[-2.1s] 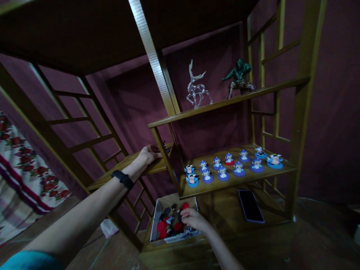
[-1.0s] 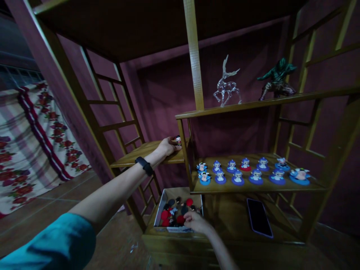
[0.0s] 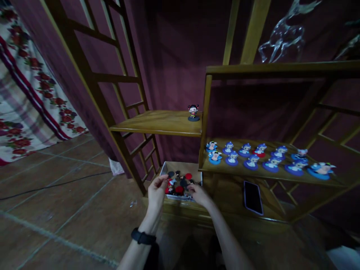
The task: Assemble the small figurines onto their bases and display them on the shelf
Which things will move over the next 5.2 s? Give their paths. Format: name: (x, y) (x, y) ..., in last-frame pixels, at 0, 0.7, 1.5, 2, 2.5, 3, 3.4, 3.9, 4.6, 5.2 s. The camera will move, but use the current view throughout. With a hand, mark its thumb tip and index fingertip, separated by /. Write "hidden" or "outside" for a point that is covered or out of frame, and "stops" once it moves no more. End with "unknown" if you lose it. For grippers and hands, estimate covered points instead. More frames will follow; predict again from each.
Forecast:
round dark gray base: hidden hidden hidden hidden hidden hidden hidden hidden (184, 178) (175, 184)
left hand: (169, 182)/(167, 177) (165, 176)/(163, 172) (159, 178)/(158, 173) (159, 178)/(158, 173) (160, 178)/(159, 174) (160, 178)/(160, 173) (161, 179)/(160, 173) (161, 178)/(160, 174) (167, 180)/(167, 176) (174, 182)/(172, 179)
right hand: (190, 192)/(186, 190) (196, 183)/(192, 180) (196, 183)/(193, 181) (197, 181)/(193, 178) (192, 189)/(189, 182) (198, 183)/(194, 178) (191, 188)/(186, 185) (187, 191)/(186, 185) (185, 179)/(185, 177) (172, 187)/(171, 181)

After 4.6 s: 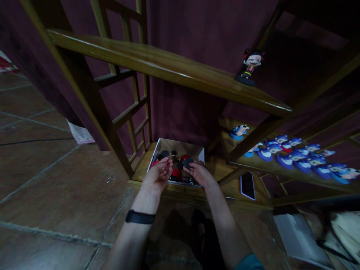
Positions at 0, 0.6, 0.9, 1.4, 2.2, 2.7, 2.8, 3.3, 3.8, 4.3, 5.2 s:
round dark gray base: (188, 162) (178, 170) (179, 166) (169, 161) (171, 162) (171, 162) (171, 161) (171, 161) (163, 160) (155, 157) (179, 166)
small black-haired figurine in dark clothes: hidden hidden hidden (191, 164) (191, 164) (191, 165) (193, 165) (199, 162) (201, 161) (203, 160) (197, 162)
left hand: (169, 165)/(168, 159) (177, 168)/(176, 163) (178, 168)/(175, 163) (169, 161)/(166, 160) (171, 161)/(168, 160) (172, 162)/(168, 160) (171, 162)/(167, 160) (171, 164)/(166, 160) (164, 163)/(161, 159) (156, 160)/(154, 156) (176, 165)/(175, 164)
right hand: (189, 164)/(188, 162) (174, 174)/(172, 165) (177, 171)/(175, 163) (199, 170)/(194, 164) (195, 173)/(191, 168) (194, 172)/(193, 167) (193, 171)/(193, 166) (194, 165)/(197, 161) unknown

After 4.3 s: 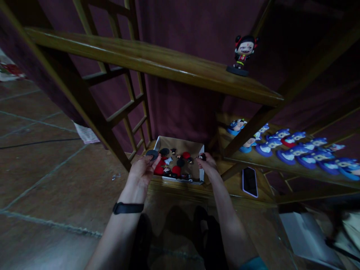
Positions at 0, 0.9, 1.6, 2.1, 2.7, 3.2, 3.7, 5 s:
round dark gray base: (152, 154) (176, 163) (180, 163) (179, 163) (180, 164) (180, 165) (181, 162) (183, 167)
small black-haired figurine in dark clothes: (202, 157) (194, 159) (189, 162) (188, 162) (188, 163) (188, 163) (191, 163) (192, 164)
left hand: (153, 157)/(151, 154) (174, 162)/(172, 161) (178, 162)/(178, 160) (179, 162)/(177, 161) (180, 161)/(177, 162) (182, 160)/(178, 165) (184, 163)/(181, 163) (186, 164)/(183, 165)
right hand: (197, 159)/(199, 156) (189, 161)/(190, 157) (185, 163)/(185, 159) (185, 165)/(184, 160) (185, 166)/(185, 161) (185, 167)/(184, 161) (185, 165)/(186, 161) (189, 167)/(188, 161)

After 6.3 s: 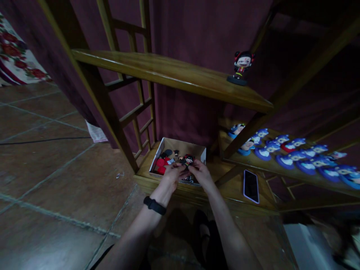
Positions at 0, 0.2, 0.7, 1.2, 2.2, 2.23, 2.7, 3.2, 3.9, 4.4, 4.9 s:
round dark gray base: (183, 163) (181, 165) (184, 166) (184, 166) (185, 167) (185, 167) (189, 168) stops
left hand: (187, 167)/(182, 165) (189, 167)/(185, 162) (188, 172)/(190, 162) (188, 172)/(192, 162) (192, 172)/(193, 165) (192, 171)/(192, 165) (187, 166)/(185, 163) (185, 166)/(182, 162) (185, 166)/(183, 163) (186, 166)/(185, 163) (188, 167)/(187, 165)

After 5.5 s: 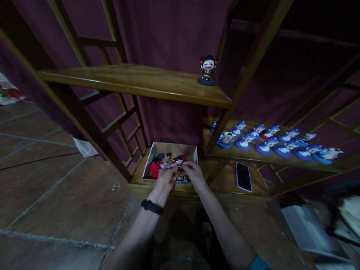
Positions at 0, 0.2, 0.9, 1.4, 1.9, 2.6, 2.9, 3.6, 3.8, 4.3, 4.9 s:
small black-haired figurine in dark clothes: (179, 162) (180, 163) (177, 163) (178, 167) (176, 166) (180, 161) (180, 160) (181, 161) (181, 161) (182, 161) (187, 163)
left hand: (179, 167)/(177, 165) (178, 168)/(176, 165) (177, 168)/(175, 164) (177, 169)/(173, 166) (177, 169)/(176, 161) (178, 166)/(176, 163) (179, 166)/(177, 162) (185, 171)/(184, 165) (184, 171)/(184, 165) (184, 171)/(183, 165) (182, 172)/(184, 161)

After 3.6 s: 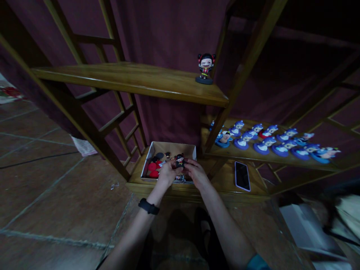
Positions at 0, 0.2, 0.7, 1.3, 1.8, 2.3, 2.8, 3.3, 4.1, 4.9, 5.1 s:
small black-haired figurine in dark clothes: (179, 160) (180, 160) (180, 161) (186, 163) (186, 164) (180, 161) (177, 160) stops
left hand: (184, 170)/(182, 164) (183, 170)/(182, 164) (182, 170)/(182, 164) (181, 171)/(183, 160) (178, 172)/(182, 161) (181, 170)/(181, 165) (182, 167)/(182, 165) (179, 167)/(176, 163) stops

